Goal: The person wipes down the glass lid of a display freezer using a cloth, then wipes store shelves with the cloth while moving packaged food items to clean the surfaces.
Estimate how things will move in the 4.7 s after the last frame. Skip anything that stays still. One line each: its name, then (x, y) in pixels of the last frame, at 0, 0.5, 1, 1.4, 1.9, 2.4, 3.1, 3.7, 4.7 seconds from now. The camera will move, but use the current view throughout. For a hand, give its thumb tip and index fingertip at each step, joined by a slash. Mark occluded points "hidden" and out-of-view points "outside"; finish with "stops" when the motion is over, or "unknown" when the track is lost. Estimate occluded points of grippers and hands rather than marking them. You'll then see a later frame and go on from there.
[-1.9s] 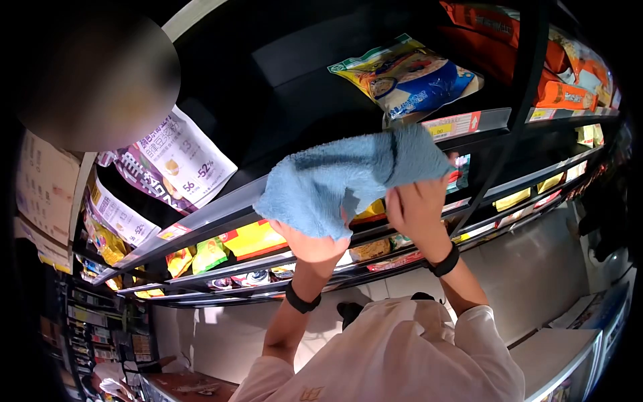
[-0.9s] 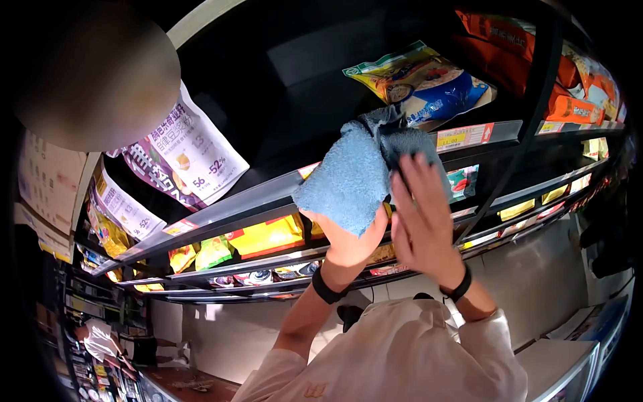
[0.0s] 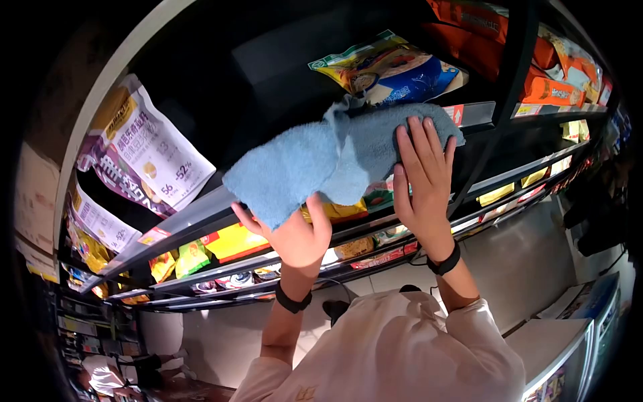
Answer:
blue cleaning cloth: (340, 159) (328, 185) (329, 227) (337, 259) (414, 254) (432, 252) (369, 262) (391, 250) (498, 263)
teal bag of lotus root powder: (382, 191) (382, 191) (382, 191) (382, 191) (382, 191) (382, 191) (382, 191) (382, 191) (407, 164)
left hand: (312, 197)/(289, 176) (307, 249)/(303, 237) (328, 249)/(321, 239) (336, 294)/(331, 277) (380, 336)/(372, 373) (383, 249)/(371, 229) (339, 263)/(333, 240) (348, 263)/(350, 240) (340, 138)/(337, 125)
right hand: (401, 168)/(400, 130) (385, 209)/(375, 183) (354, 243)/(343, 228) (348, 259)/(344, 233) (396, 253)/(402, 221) (412, 258)/(425, 227) (360, 267)/(352, 238) (390, 251)/(392, 233) (498, 251)/(493, 230)

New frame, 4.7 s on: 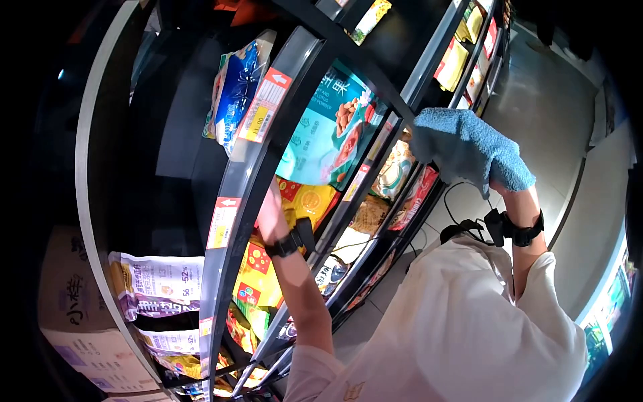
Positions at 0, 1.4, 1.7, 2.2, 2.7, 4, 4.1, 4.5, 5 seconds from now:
blue cleaning cloth: (470, 146) hidden (411, 199) (442, 206) (457, 201) (444, 278) (438, 267) (416, 245) (429, 199)
teal bag of lotus root powder: (330, 129) (423, 177) (269, 192) (304, 193) (318, 245) (407, 218) (396, 222) (371, 212) (370, 229)
left hand: (258, 164)/(251, 156) (424, 273)/(420, 258) (215, 291)/(210, 264) (324, 281)/(320, 258) (296, 323)/(304, 301) (438, 242)/(449, 237) (437, 242)/(447, 237) (418, 243)/(428, 239) (391, 259)/(401, 255)
right hand: (456, 134)/(437, 117) (422, 142)/(403, 140) (377, 159)/(359, 162) (410, 191)/(410, 171) (470, 242)/(466, 194) (465, 299)/(444, 288) (471, 276)/(448, 264) (448, 269)/(423, 262) (430, 199)/(415, 183)

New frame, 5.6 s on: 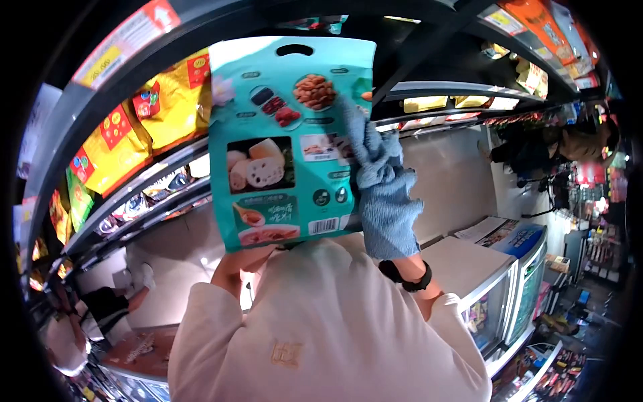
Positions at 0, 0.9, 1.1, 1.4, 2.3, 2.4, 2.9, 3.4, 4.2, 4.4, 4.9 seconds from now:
blue cleaning cloth: (384, 186) (418, 192) (415, 206) (400, 193) hidden hidden hidden hidden (384, 152) (391, 152) (480, 121)
teal bag of lotus root powder: (291, 146) (321, 160) (316, 168) (292, 158) (349, 94) (333, 99) (298, 78) (275, 72) (310, 72) stops
left hand: (260, 206)/(269, 205) (260, 209)/(267, 206) (255, 211)/(261, 207) (233, 194)/(241, 191) (403, 215)/(396, 171) (403, 206)/(398, 163) (388, 128)/(387, 80) (387, 67)/(379, 29) (392, 181)/(388, 158) (379, 160)/(387, 148) (471, 114)/(473, 110)
right hand: (367, 190)/(363, 172) (402, 211)/(396, 203) (407, 211)/(400, 202) (416, 211)/(406, 201) (384, 145)/(364, 134) (381, 136)/(362, 125) (367, 101)/(345, 91) (377, 94)/(351, 81) (365, 180)/(366, 155) (368, 165)/(369, 143) (467, 126)/(474, 120)

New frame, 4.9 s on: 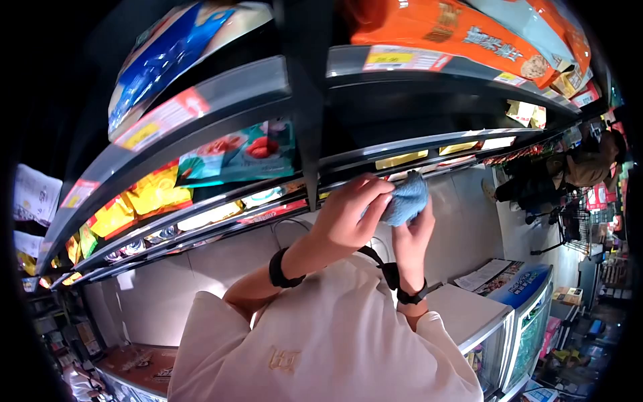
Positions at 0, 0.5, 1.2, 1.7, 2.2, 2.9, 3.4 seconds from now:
blue cleaning cloth: (405, 199) (391, 131) (381, 125) (380, 122) (395, 117) (402, 102) (398, 113)
left hand: (382, 197)/(387, 191) (382, 143)/(383, 119) (374, 123)/(363, 116) (379, 133)/(375, 129) (392, 133)/(390, 132) (418, 129)/(413, 120) (403, 142)/(406, 140)
right hand: (393, 205)/(405, 194) (397, 154)/(398, 135) (379, 111)/(374, 101) (392, 122)/(391, 117) (419, 115)/(416, 125) (410, 111)/(406, 110) (399, 126)/(403, 120)

